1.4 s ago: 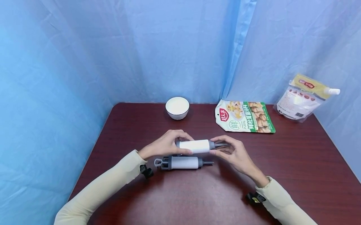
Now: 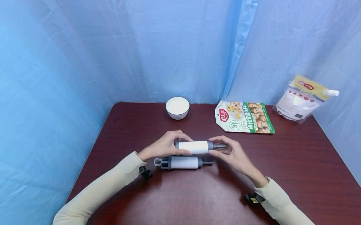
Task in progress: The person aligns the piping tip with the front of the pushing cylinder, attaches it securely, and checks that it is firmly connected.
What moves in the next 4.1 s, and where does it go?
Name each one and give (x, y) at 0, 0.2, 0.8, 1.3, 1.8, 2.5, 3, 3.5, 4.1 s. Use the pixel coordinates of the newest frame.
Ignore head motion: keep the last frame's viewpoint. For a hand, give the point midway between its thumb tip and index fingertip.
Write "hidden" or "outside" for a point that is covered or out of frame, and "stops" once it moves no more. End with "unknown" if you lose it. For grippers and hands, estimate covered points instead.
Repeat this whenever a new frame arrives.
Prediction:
white and gray piping syringe: (193, 148) (193, 147) (194, 148) (195, 145) (196, 145) (198, 139) (194, 137) (190, 135) (188, 135)
left hand: (195, 148) (195, 148) (195, 148) (196, 147) (197, 146) (187, 138) (184, 138) (181, 135) (179, 136)
right hand: (212, 146) (212, 147) (212, 146) (213, 144) (214, 144) (216, 138) (211, 135) (206, 134) (204, 133)

